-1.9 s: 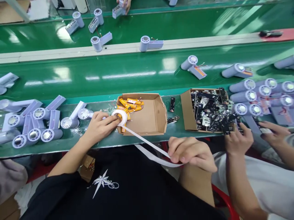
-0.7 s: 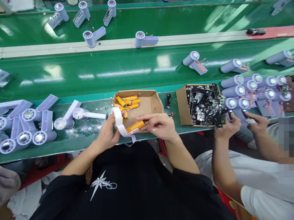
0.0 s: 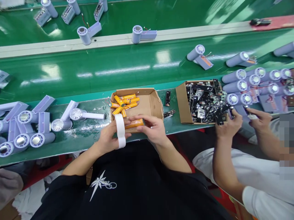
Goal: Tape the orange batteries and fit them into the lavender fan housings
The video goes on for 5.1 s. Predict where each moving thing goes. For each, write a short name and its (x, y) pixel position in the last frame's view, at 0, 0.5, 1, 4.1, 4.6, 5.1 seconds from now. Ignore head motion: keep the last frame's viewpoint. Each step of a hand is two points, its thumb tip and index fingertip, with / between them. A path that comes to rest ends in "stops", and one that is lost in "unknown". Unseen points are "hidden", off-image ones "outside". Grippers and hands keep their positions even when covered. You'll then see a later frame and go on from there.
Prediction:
white tape roll: (120, 128) (128, 130) (134, 126) (132, 121) stops
orange battery: (135, 123) (143, 129) hidden (158, 108) stops
left hand: (128, 132)/(128, 126) (123, 133)/(128, 133) (129, 133)/(139, 131) unknown

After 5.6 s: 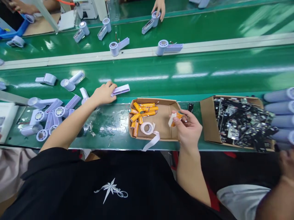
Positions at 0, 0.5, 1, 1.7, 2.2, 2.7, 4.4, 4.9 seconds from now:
orange battery: (177, 118) (176, 113) (165, 117) (135, 82) (136, 84) hidden hidden (211, 83)
lavender fan housing: (115, 91) (123, 82) (126, 86) (130, 84) (134, 84) (138, 82) (182, 72) (205, 76)
left hand: (115, 94)/(117, 87) (119, 86)/(122, 84) (124, 87)/(127, 87) (133, 79)/(134, 77) (135, 78)/(137, 78) (128, 82)/(129, 71) (140, 130)/(143, 128) (146, 131)/(146, 128)
right hand: (172, 116)/(179, 110) (174, 113)/(179, 108) (168, 116)/(173, 110) (136, 84)/(136, 80) (136, 88)/(136, 83) (146, 88)/(144, 86) (174, 84)/(171, 82) (156, 141)/(155, 138)

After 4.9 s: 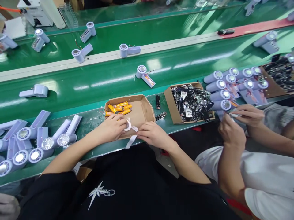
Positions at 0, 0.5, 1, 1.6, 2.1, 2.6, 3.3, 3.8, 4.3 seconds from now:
white tape roll: (126, 124) (98, 123) (101, 128) (117, 130) (123, 134) (124, 131) (142, 160) (130, 121) (130, 121)
orange battery: hidden hidden (118, 117) (129, 125) (125, 126) (129, 125) (155, 102) (149, 112) (142, 115)
lavender fan housing: (69, 133) (69, 133) (69, 133) (69, 133) (69, 133) (69, 133) (69, 133) (71, 130) (86, 128)
left hand: (125, 131)/(124, 128) (96, 129)/(101, 125) (97, 134)/(104, 131) (110, 134)/(117, 133) (117, 136)/(121, 138) (118, 134)/(120, 136) (134, 152)/(134, 153) (83, 132)/(77, 126) (71, 125)/(85, 121)
right hand: (135, 138)/(134, 135) (137, 171)/(132, 171) (118, 111)/(113, 112) (127, 114)/(127, 115) (121, 121)/(121, 122) (128, 129)/(121, 121) (145, 108)/(155, 96) (140, 118)/(151, 106) (137, 119)/(142, 108)

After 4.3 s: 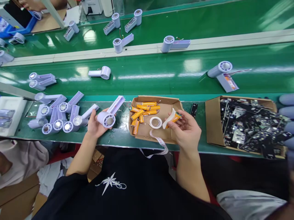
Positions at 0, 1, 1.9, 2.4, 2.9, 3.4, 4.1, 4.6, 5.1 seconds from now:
white tape roll: (156, 122) (156, 122) (156, 122) (156, 122) (156, 122) (156, 122) (151, 120) (153, 118) (163, 116)
orange battery: (173, 120) (177, 120) (172, 119) (158, 70) (154, 77) (159, 78) (176, 79) stops
lavender fan housing: (109, 115) (138, 78) (142, 77) (147, 77) (149, 77) (154, 74) (167, 75) stops
left hand: (99, 109)/(110, 108) (134, 77)/(136, 75) (140, 83)/(141, 81) (147, 77)/(147, 78) (152, 71)/(152, 74) (156, 71)/(157, 69) (146, 123)/(146, 124) (149, 126)/(156, 123) (149, 130)/(165, 126)
right hand: (166, 122)/(176, 112) (162, 118)/(167, 108) (164, 117)/(169, 107) (155, 75)/(156, 67) (154, 84)/(153, 78) (156, 87)/(154, 81) (167, 150)/(166, 151) (169, 128)/(169, 126) (174, 128)/(173, 126)

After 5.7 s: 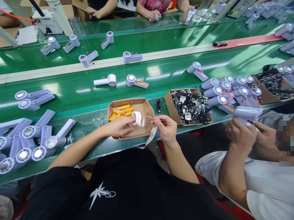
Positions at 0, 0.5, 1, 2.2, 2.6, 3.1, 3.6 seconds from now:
white tape roll: (136, 119) (129, 147) hidden (119, 134) (126, 129) (123, 129) (129, 118)
orange battery: hidden hidden (127, 115) (129, 129) (141, 122) (137, 121) (158, 116)
left hand: (133, 130)/(138, 123) (124, 153)/(136, 154) unknown
right hand: (154, 120)/(154, 119) (152, 118)/(152, 120) (126, 122)/(123, 116) (126, 138)/(124, 128) (136, 127)/(139, 118) (130, 128)/(131, 122) (160, 118)/(159, 104)

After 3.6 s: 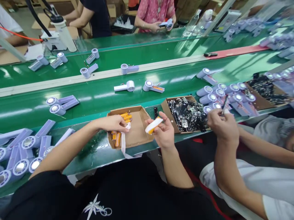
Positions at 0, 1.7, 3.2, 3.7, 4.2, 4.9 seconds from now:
white tape roll: (127, 126) (139, 128) stops
orange battery: (154, 125) (129, 94) hidden (138, 96) (141, 91) (147, 90)
lavender fan housing: (126, 86) (120, 95) (129, 96) (134, 96) (135, 92) (142, 92)
left hand: (132, 134)/(124, 136) (124, 93)/(123, 97) (134, 92)/(134, 96) (138, 92)/(137, 95) (137, 90)/(136, 91) (140, 133)/(138, 131)
right hand: (156, 127)/(155, 113) (129, 97)/(129, 89) unknown

